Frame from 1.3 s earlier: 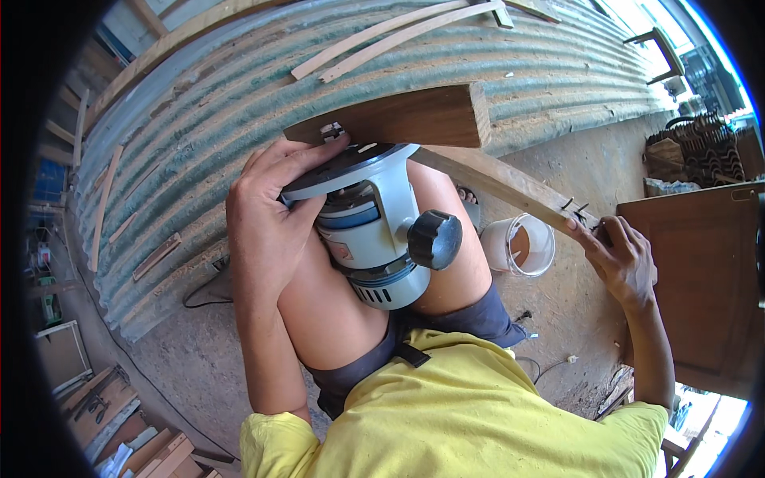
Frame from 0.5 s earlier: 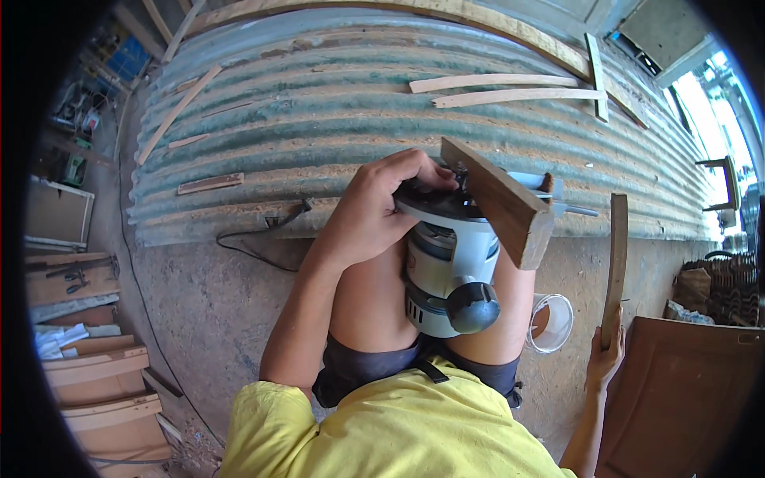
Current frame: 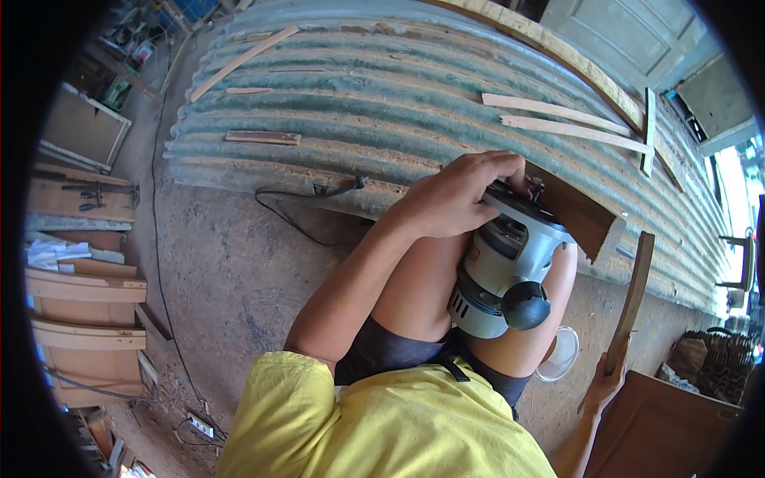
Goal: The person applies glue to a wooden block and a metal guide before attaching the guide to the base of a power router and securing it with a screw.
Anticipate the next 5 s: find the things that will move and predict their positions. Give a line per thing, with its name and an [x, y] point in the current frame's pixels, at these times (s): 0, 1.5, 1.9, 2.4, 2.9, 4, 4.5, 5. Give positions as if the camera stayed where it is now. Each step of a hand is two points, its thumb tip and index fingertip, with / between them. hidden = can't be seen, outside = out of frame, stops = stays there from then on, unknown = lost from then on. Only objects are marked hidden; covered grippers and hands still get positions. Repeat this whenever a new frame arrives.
power router with clamped wooden guide: [504, 263] [525, 268] [525, 256] [539, 277] [552, 289] [545, 287] [524, 281] [530, 260]
long wooden stick with nails: [631, 305] [592, 195] [581, 181] [580, 193] stops
small thin wood strip: [249, 90] [249, 90] [249, 90] [249, 90] [249, 90] [244, 88] [445, 74] [557, 193]
left hand: [499, 206]/[519, 191] [506, 223]/[521, 192] [512, 211]/[526, 190] [351, 99]/[352, 97] [293, 81]/[291, 72] [260, 88]/[254, 91] [389, 116]/[383, 96] [556, 262]/[574, 232]
right hand: [607, 356]/[627, 340] [599, 244]/[615, 231] [625, 240]/[629, 226] [662, 261]/[647, 234] [663, 274]/[649, 251] [652, 266]/[633, 254] [655, 280]/[636, 268] [658, 291]/[639, 277]

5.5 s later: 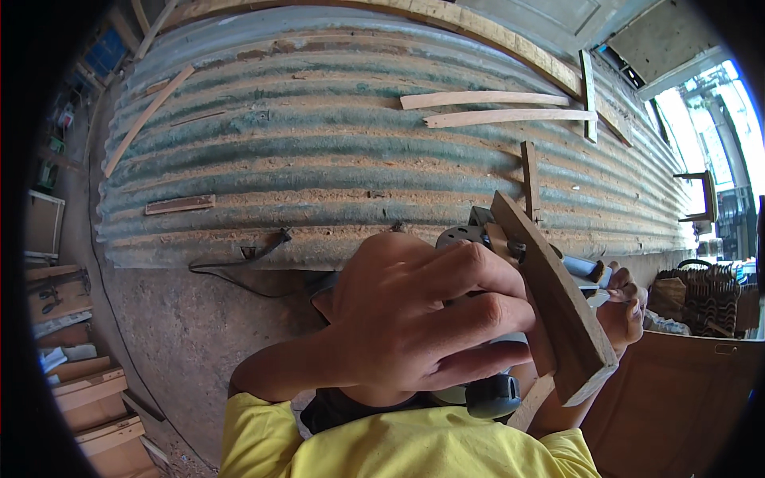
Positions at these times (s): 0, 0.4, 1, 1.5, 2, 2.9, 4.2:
small thin wood strip: [526, 305] [523, 296] [530, 301] [528, 298] [534, 291] stops
left hand: [516, 354]/[524, 320] [490, 340]/[507, 299] [485, 330]/[510, 295] [472, 317]/[506, 290] [472, 304]/[503, 275] [473, 306]/[513, 278] [477, 310]/[514, 280]
right hand: [637, 309]/[615, 297] [633, 312]/[616, 309] [633, 315]/[616, 303] [631, 315]/[613, 296] [638, 311]/[616, 293] [635, 319]/[616, 288] [637, 325]/[617, 298]

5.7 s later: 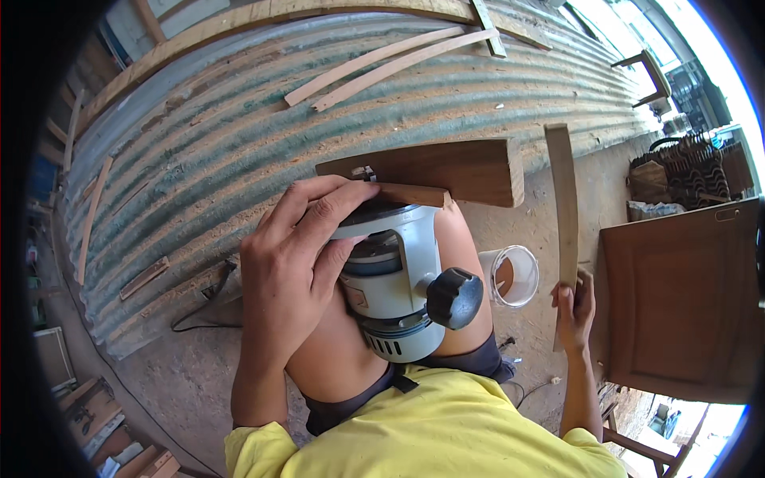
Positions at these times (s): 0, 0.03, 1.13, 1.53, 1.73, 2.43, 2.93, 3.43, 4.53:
power router with clamped wooden guide: [392, 269] [391, 270] [387, 284] [386, 284] [386, 282] [384, 283] [381, 286] [383, 284] [372, 295]
long wooden stick with nails: [567, 227] [561, 235] [503, 268] [501, 265] [499, 263] [507, 265] [502, 275] [499, 269] [541, 325]
small thin wood strip: [394, 192] [393, 193] [394, 206] [395, 206] [396, 203] [396, 204] [396, 206] [397, 205] [377, 233]
left hand: [349, 233]/[369, 185] [348, 233]/[368, 187] [347, 248]/[363, 200] [350, 248]/[366, 198] [345, 250]/[361, 202] [347, 245]/[363, 198] [344, 248]/[363, 199] [344, 247]/[360, 199] [339, 248]/[346, 212]
right hand: [565, 280]/[567, 270] [561, 296]/[562, 286] [528, 330]/[547, 307] [527, 329]/[547, 310] [528, 322]/[547, 304] [529, 329]/[548, 311] [526, 336]/[543, 313] [525, 336]/[545, 316] [538, 290]/[542, 293]

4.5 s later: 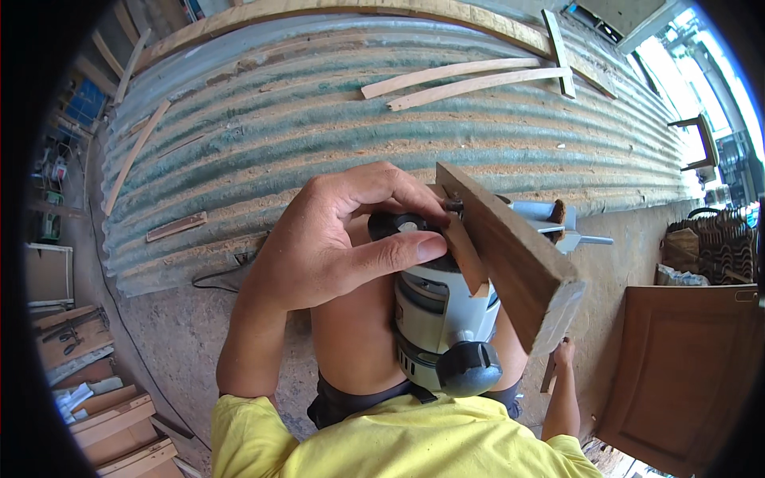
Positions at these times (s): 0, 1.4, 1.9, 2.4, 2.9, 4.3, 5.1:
power router with clamped wooden guide: [445, 305] [458, 331] [464, 333] [458, 335] [453, 327] stops
small thin wood strip: [464, 249] [473, 288] [473, 308] [473, 292] [477, 286] stops
left hand: [426, 254]/[438, 221] [453, 317]/[462, 290] [450, 356]/[462, 327] [455, 314]/[456, 290] [458, 298]/[455, 275] [455, 286]/[453, 267] [454, 290]/[452, 267]
right hand: [556, 334]/[558, 337] [597, 287]/[606, 282] [597, 307]/[610, 303] [595, 292]/[598, 280] [599, 291]/[605, 284] [595, 280]/[596, 274] [598, 270]/[594, 260]

